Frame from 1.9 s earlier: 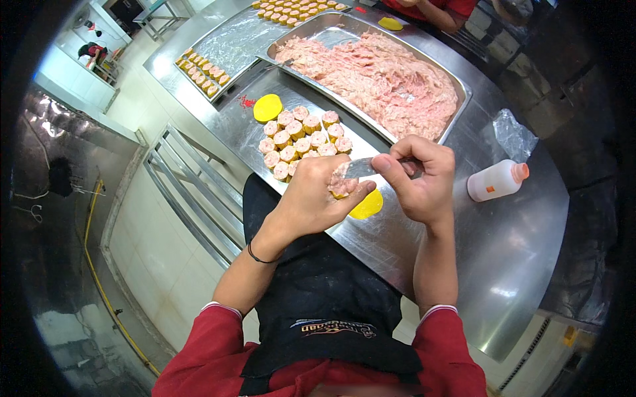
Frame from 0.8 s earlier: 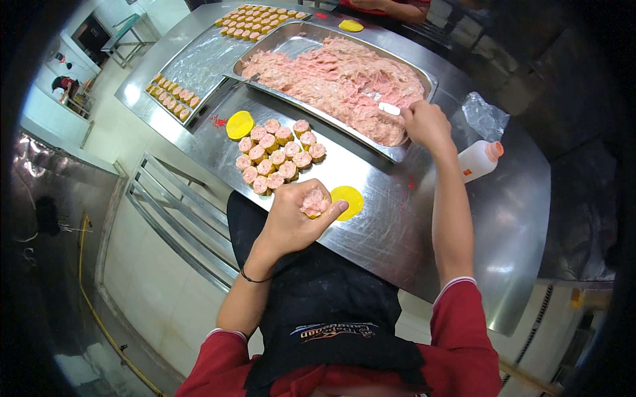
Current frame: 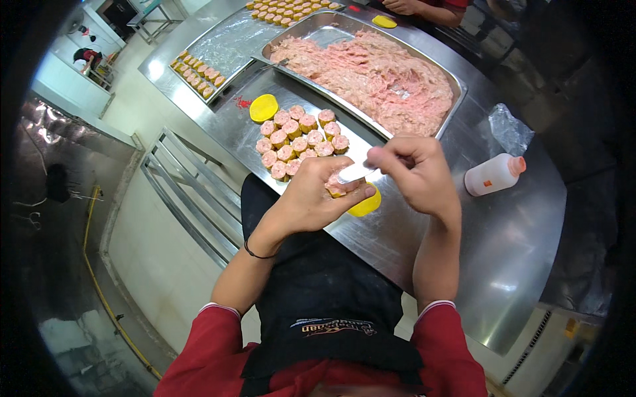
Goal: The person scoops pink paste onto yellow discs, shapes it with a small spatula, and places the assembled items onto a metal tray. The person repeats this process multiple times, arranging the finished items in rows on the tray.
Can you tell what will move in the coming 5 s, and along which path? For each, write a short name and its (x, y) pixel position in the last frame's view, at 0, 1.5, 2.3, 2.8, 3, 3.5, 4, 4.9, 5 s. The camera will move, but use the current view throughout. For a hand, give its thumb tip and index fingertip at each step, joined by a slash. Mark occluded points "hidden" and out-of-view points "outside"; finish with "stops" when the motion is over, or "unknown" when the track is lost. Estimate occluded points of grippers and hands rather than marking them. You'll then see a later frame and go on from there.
small metal spatula: (364, 169) (406, 154) (372, 171) (390, 167) (394, 163) (386, 158) (385, 162) (454, 205) (455, 204)
pink-filled dumpling in yellow wrapper: (338, 185) (355, 185) (355, 191) (356, 189) (352, 188) (347, 180) (346, 187) (356, 224) (357, 224)
left hand: (371, 194)/(354, 184) (377, 202)/(370, 179) (384, 195)/(372, 172) (395, 199)/(380, 176) (393, 195)/(372, 181) (386, 189)/(371, 169) (379, 196)/(362, 184) (377, 233)/(367, 229) (378, 233)/(367, 229)
right hand: (378, 151)/(387, 161) (407, 144)/(420, 158) (383, 159)/(406, 167) (396, 153)/(414, 163) (397, 154)/(421, 164) (395, 146)/(413, 159) (397, 148)/(414, 158) (462, 213)/(462, 217) (461, 213)/(461, 217)

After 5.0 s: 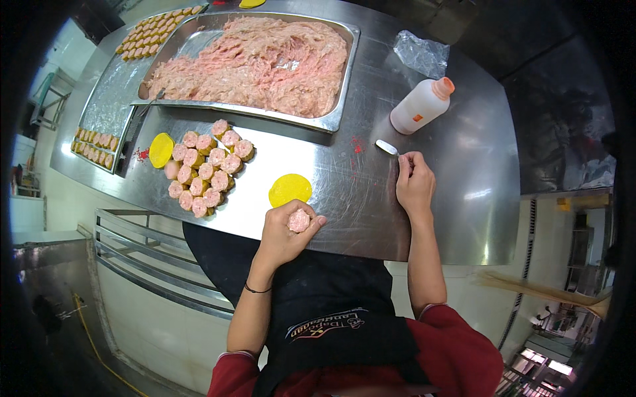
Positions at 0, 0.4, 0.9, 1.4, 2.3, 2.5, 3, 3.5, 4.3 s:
small metal spatula: (393, 151) (390, 151) (390, 153) (339, 176) (326, 183) (349, 155) (313, 188) (314, 188) (326, 170)
pink-filled dumpling in yellow wrapper: (299, 220) (299, 222) (299, 221) (293, 196) (309, 189) (280, 193) (157, 187) (165, 179) (161, 182)
left hand: (324, 219)/(312, 220) (323, 221)/(312, 221) (323, 221)/(311, 221) (320, 197)/(307, 197) (323, 194)/(311, 185) (298, 202)/(289, 188) (167, 194)/(156, 182) (170, 190)/(160, 177) (291, 209)/(289, 192)
right hand: (403, 156)/(405, 160) (401, 157)/(402, 159) (399, 156)/(400, 159) (359, 178)/(351, 180) (352, 179)/(346, 177) (361, 163)/(355, 161) (331, 186)/(327, 184) (331, 186)/(328, 185) (335, 177)/(335, 171)

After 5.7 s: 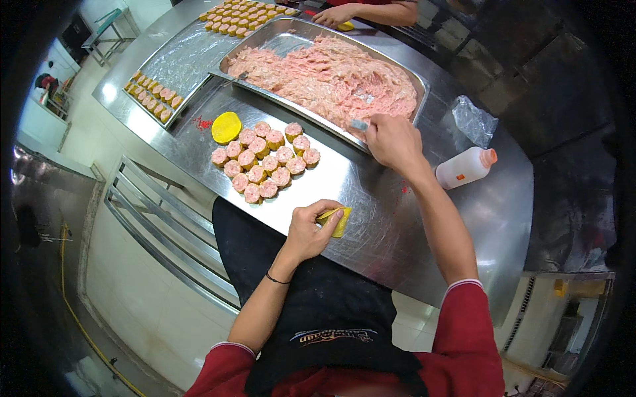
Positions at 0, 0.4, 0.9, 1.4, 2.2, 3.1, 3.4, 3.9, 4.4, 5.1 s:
small metal spatula: (362, 126) (383, 116) (364, 123) hidden hidden (346, 156) (344, 171) (351, 193) (370, 165) (398, 111)
round yellow dumpling wrapper: (337, 219) (338, 220) (338, 219) (338, 219) (338, 219) (329, 175) (332, 166) (327, 194) (318, 203) (320, 215)
left hand: (341, 214)/(340, 210) (344, 214)/(342, 208) (343, 214)/(341, 209) (343, 214)/(341, 208) (344, 213)/(342, 209) (297, 163)/(324, 151) (295, 151)/(325, 138) (338, 198)/(334, 173) (339, 210)/(324, 205) (339, 216)/(326, 211)
right hand: (377, 126)/(381, 129) (387, 116)/(393, 118) (372, 122)/(377, 124) (395, 98)/(395, 95) (385, 104)/(390, 103) (357, 163)/(352, 161) (354, 181)/(355, 180) (368, 198)/(364, 193) (393, 168)/(390, 164) (404, 109)/(406, 108)

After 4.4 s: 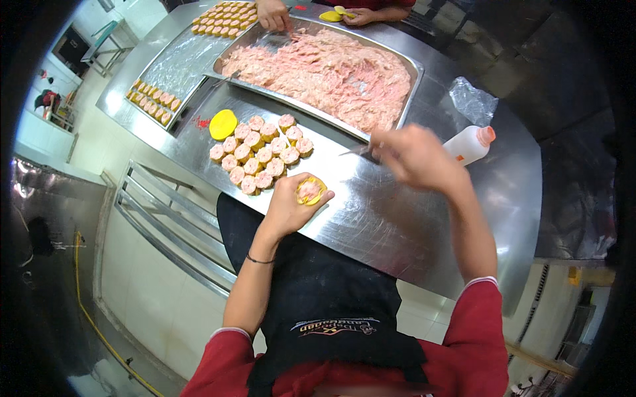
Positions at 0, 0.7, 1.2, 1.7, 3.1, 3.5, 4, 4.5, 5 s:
small metal spatula: (362, 150) (392, 95) (368, 119) (330, 177) (383, 95) (376, 108) (324, 180) (328, 184) (361, 159)
round yellow dumpling wrapper: (310, 191) (316, 203) (317, 198) (319, 182) (320, 209) (322, 202) (310, 191) (316, 197) (324, 187)
left hand: (335, 197)/(320, 193) (336, 204)/(324, 200) (334, 203)/(325, 186) (344, 188)/(326, 180) (338, 210)/(327, 208) (337, 209)/(330, 200) (337, 193)/(323, 192) (345, 197)/(332, 189) (349, 205)/(336, 178)
right hand: (385, 151)/(382, 147) (398, 93)/(400, 92) (379, 123)/(380, 128) (337, 168)/(347, 175) (391, 98)/(393, 100) (382, 108)/(387, 114) (331, 173)/(349, 176) (335, 174)/(361, 179) (359, 153)/(374, 163)

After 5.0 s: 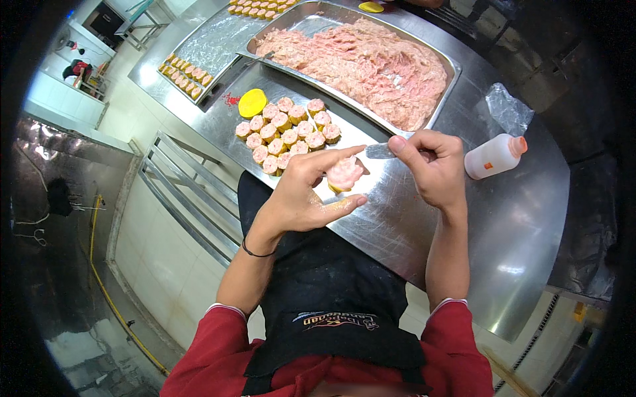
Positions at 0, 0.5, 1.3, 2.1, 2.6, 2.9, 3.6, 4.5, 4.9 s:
small metal spatula: (386, 151) (353, 181) (370, 177) (380, 174) (382, 180) (373, 182) (370, 179) (384, 158) (451, 177)
round yellow dumpling wrapper: (344, 175) (343, 192) (339, 187) (342, 188) (342, 192) (344, 193) (345, 189) (336, 187) (353, 199)
left hand: (367, 197)/(358, 167) (379, 194)/(352, 185) (373, 196)/(350, 188) (377, 205)/(357, 190) (385, 207)/(360, 197) (377, 199)/(356, 188) (379, 195)/(356, 181) (371, 198)/(355, 186) (377, 207)/(361, 204)
right hand: (384, 145)/(399, 157) (358, 175)/(386, 177) (366, 168)/(394, 175) (384, 165)/(408, 173) (382, 170)/(410, 174) (379, 170)/(401, 177) (375, 165)/(401, 175) (402, 153)/(412, 165) (457, 187)/(458, 185)

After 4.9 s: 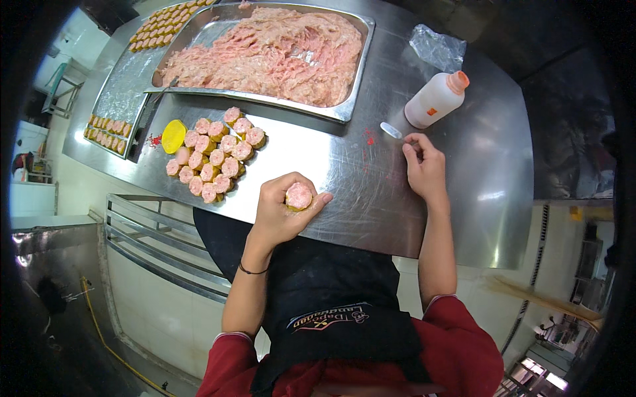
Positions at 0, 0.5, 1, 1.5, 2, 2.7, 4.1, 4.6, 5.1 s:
small metal spatula: (397, 135) (390, 135) (390, 136) (362, 146) (328, 163) (350, 143) hidden hidden hidden
round yellow dumpling wrapper: (299, 197) (304, 191) (299, 190) (301, 166) (306, 166) (305, 165) (310, 176) stops
left hand: (327, 196)/(309, 198) (327, 193)/(313, 192) (321, 188)/(308, 189) (327, 167)/(310, 170) (329, 170)/(315, 169) (327, 172)/(315, 162) (191, 270)/(176, 272) (217, 274)/(196, 278) (192, 267)/(176, 265)
right hand: (406, 143)/(407, 140) (401, 143)/(402, 144) (401, 145)/(399, 136) (371, 157)/(365, 149) (346, 170)/(336, 158) (361, 154)/(356, 139) (322, 53)/(321, 50) (320, 72)/(315, 48) (362, 209)/(391, 174)

